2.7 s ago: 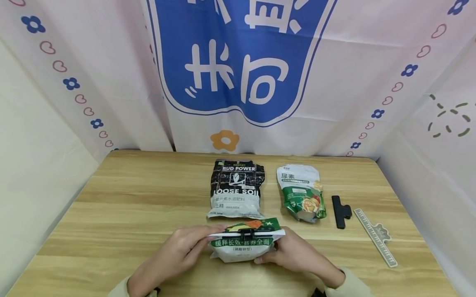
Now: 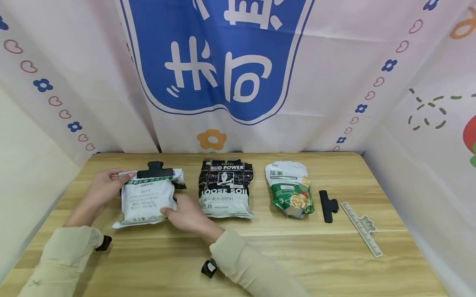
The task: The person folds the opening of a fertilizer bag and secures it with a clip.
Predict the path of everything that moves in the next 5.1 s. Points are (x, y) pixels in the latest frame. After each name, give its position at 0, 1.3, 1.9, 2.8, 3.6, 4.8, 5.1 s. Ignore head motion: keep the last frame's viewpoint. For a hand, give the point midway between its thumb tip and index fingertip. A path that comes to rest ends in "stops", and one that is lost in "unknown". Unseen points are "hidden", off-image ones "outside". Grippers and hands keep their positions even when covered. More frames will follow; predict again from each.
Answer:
left hand: (129, 172) (129, 171) (127, 171) (138, 154) (184, 165) (194, 174) (195, 175)
right hand: (159, 202) (158, 198) (156, 200) (174, 192) (231, 188) (235, 203) (234, 203)

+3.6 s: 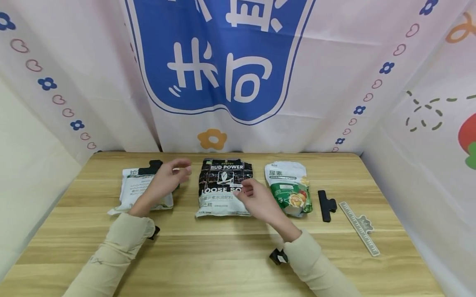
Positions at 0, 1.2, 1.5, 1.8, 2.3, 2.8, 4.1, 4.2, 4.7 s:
black and white Bud Power Loose Soil bag: (225, 188) (224, 188) (225, 188) (224, 190) (223, 189) (224, 190) (221, 221) (222, 223) (223, 225)
left hand: (185, 164) (194, 173) (195, 174) (197, 176) (199, 173) (196, 173) (188, 219) (187, 224) (189, 227)
right hand: (230, 187) (234, 202) (234, 202) (233, 204) (231, 205) (233, 209) (229, 225) (230, 225) (228, 230)

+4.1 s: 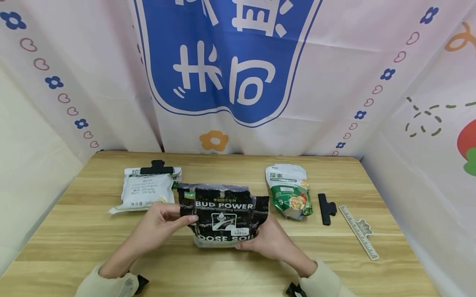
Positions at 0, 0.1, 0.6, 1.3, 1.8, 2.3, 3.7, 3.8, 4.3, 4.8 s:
black and white Bud Power Loose Soil bag: (222, 221) (223, 223) (224, 226) (223, 227) (223, 224) (222, 223) (222, 234) stops
left hand: (190, 219) (188, 224) (191, 227) (189, 231) (203, 217) (201, 213) (199, 224) (199, 224) (196, 227) (194, 235)
right hand: (230, 226) (231, 226) (229, 231) (233, 225) (238, 221) (233, 212) (233, 223) (234, 223) (234, 225) (235, 230)

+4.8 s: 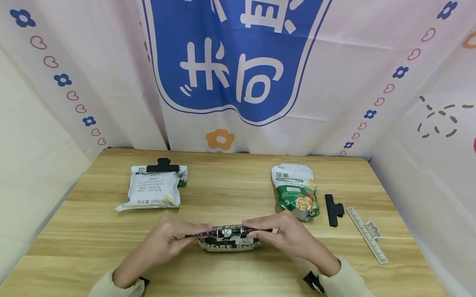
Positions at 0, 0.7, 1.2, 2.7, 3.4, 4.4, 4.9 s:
long white piano-key clip: (367, 234) (367, 234) (367, 234) (365, 234) (367, 225) (357, 203) (335, 194)
right hand: (241, 230) (297, 209) (341, 203) (360, 230) (366, 222) (350, 204) (333, 191)

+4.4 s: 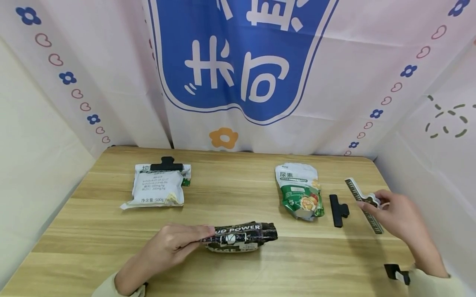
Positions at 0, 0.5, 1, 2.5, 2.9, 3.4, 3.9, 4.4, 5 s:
long white piano-key clip: (364, 205) (343, 195) (320, 192) (269, 225) (250, 239) (241, 239) (238, 238) stops
right hand: (356, 205) (338, 192) (320, 193) (262, 229) (245, 244) (236, 246) (231, 243) (227, 244) (227, 245)

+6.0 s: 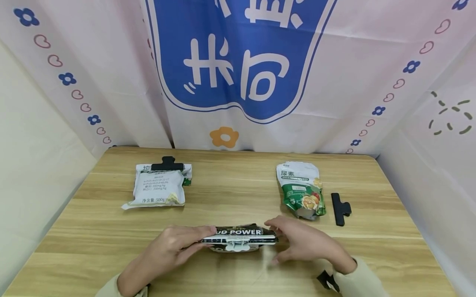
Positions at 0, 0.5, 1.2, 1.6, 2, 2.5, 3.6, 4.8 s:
black and white Bud Power Loose Soil bag: (236, 238) (236, 237) (235, 237) (236, 224) (238, 212) (237, 196) (232, 186) (233, 187)
long white piano-key clip: (238, 242) (238, 241) (238, 227) (237, 203) (239, 186) (240, 170) (235, 167) (235, 167)
left hand: (207, 240) (207, 239) (207, 227) (208, 207) (212, 190) (215, 171) (212, 166) (221, 165)
right hand: (261, 240) (246, 248) (245, 240) (252, 239) (255, 227) (253, 208) (244, 196) (251, 196)

